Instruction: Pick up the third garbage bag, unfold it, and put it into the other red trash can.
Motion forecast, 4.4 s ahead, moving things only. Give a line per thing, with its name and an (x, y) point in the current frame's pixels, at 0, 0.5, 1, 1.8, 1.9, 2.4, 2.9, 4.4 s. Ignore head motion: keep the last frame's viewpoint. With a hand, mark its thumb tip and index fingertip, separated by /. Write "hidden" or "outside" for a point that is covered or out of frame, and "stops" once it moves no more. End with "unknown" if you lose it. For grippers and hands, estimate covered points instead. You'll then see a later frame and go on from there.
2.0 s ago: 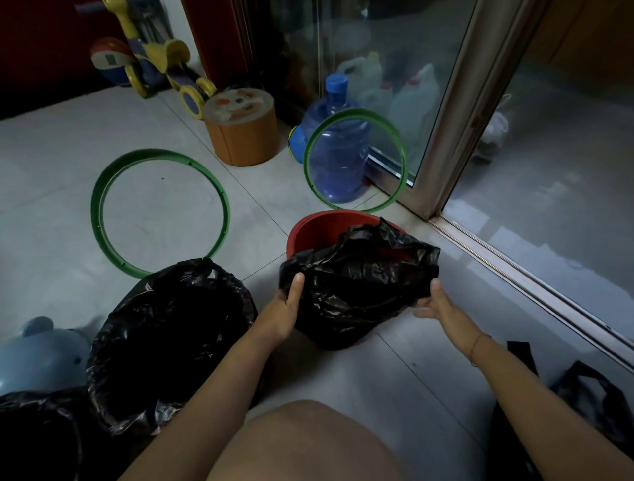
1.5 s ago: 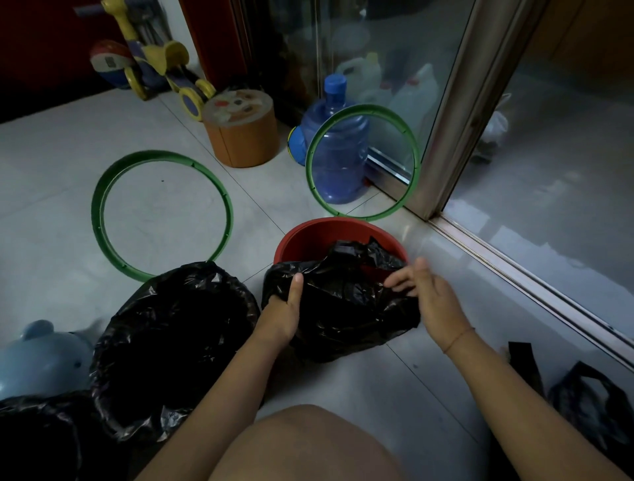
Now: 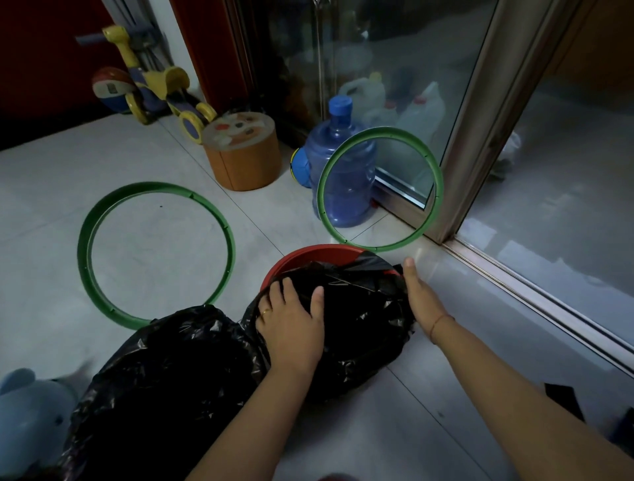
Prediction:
black garbage bag: (342, 325) (345, 328) (384, 340) (382, 345) (376, 350) (387, 351) (382, 352) (399, 378)
red trash can: (315, 262) (314, 261) (339, 277) (337, 278) (335, 280) (352, 274) (408, 283) (427, 313)
left hand: (316, 288)/(284, 275) (321, 283)/(293, 281) (361, 299)/(359, 295) (330, 310)/(328, 299) (340, 319)/(331, 306) (355, 306)/(319, 279) (326, 279)/(311, 281) (312, 318)/(329, 345)
right hand: (407, 255)/(387, 266) (370, 293)/(385, 278) (407, 300)/(409, 274) (438, 243)/(434, 278) (396, 280)/(395, 297) (408, 290)/(413, 276) (421, 249)/(398, 269) (402, 448)/(380, 403)

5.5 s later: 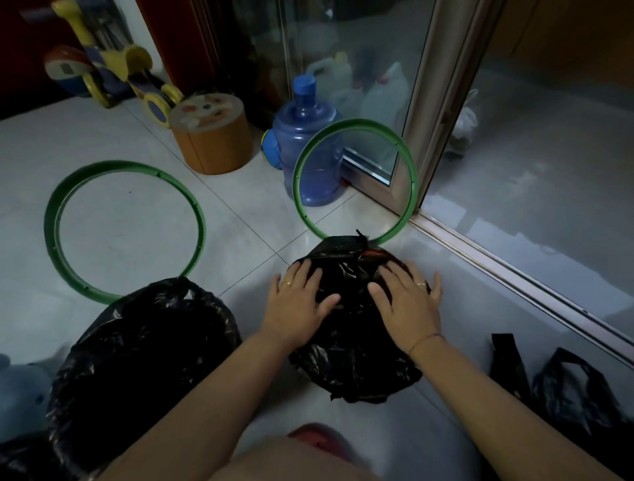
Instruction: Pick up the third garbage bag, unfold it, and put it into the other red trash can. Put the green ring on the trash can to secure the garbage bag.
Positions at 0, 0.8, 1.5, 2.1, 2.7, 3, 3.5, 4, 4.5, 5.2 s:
black garbage bag: (355, 317) (360, 327) (358, 326) (357, 327) (351, 324) (352, 327) (362, 334) (358, 331) (352, 315) (350, 315)
green plastic ring: (355, 183) (355, 183) (355, 183) (355, 183) (355, 183) (355, 183) (355, 183) (355, 183) (355, 183) (315, 170)
left hand: (335, 291)/(319, 264) (328, 254)/(307, 239) (322, 253)/(303, 238) (308, 253)/(298, 244) (334, 254)/(350, 270) (318, 268)/(335, 289) (314, 268)/(343, 296) (319, 282)/(310, 306) (264, 233)/(294, 246) (246, 179)/(265, 193)
right hand: (375, 282)/(380, 267) (413, 217)/(395, 245) (413, 215)/(400, 233) (440, 246)/(422, 259) (395, 253)/(366, 256) (394, 249)/(364, 268) (357, 299)/(356, 328) (361, 250)/(340, 269) (364, 228)/(336, 245) (402, 157)/(374, 173)

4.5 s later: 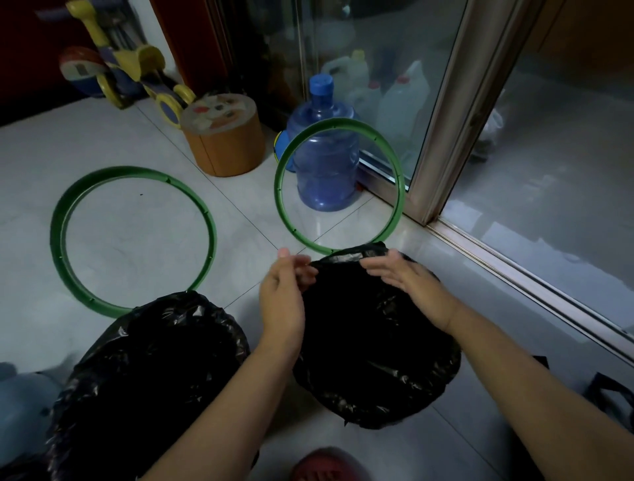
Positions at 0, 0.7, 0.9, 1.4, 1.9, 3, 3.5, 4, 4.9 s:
green plastic ring: (340, 187) (339, 183) (345, 182) (376, 323) (373, 329) stops
green plastic ring: (133, 241) (133, 241) (133, 241) (133, 241) (133, 241) (143, 237) (130, 238) (165, 343) (206, 372)
left hand: (280, 248)/(312, 261) (260, 187)/(279, 200) (241, 191)/(270, 196) (293, 279)/(313, 279) (313, 294)/(285, 283) (1, 277)/(46, 290) outside/(19, 283) outside/(37, 374) outside/(42, 410)
right hand: (390, 245)/(357, 260) (430, 164)/(397, 180) (457, 161)/(415, 171) (459, 269)/(428, 261) (440, 291)/(435, 267) (196, 200)/(204, 218) (202, 189)/(203, 224) (192, 286)/(211, 285) (202, 346)/(230, 302)

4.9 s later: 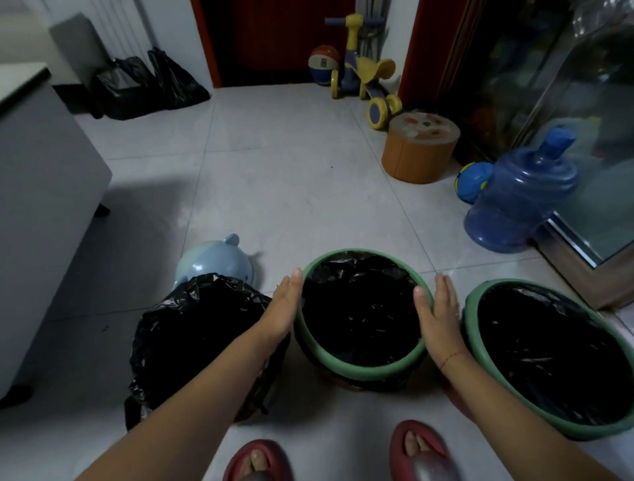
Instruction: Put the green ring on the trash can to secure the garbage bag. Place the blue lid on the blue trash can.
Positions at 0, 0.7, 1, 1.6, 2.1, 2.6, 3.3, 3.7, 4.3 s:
green plastic ring: (363, 313) (376, 305) stops
blue domed lid with ears: (214, 268) (214, 268) (218, 275) (198, 230) (188, 270) (213, 332) (216, 339) (225, 326) (227, 325)
left hand: (301, 267)/(294, 271) (172, 262)/(177, 270) (184, 290)/(181, 284) (143, 237)/(142, 235) (87, 275)/(81, 277) (118, 344)/(116, 347) (124, 347)/(119, 355) (140, 328)/(136, 332) (140, 328)/(125, 304)
right hand: (416, 287)/(436, 270) (212, 233)/(220, 219) (232, 242)/(226, 234) (219, 195)/(220, 191) (220, 216)/(219, 214) (244, 286)/(246, 286) (245, 294)/(247, 296) (257, 283)/(260, 275) (261, 292)/(268, 268)

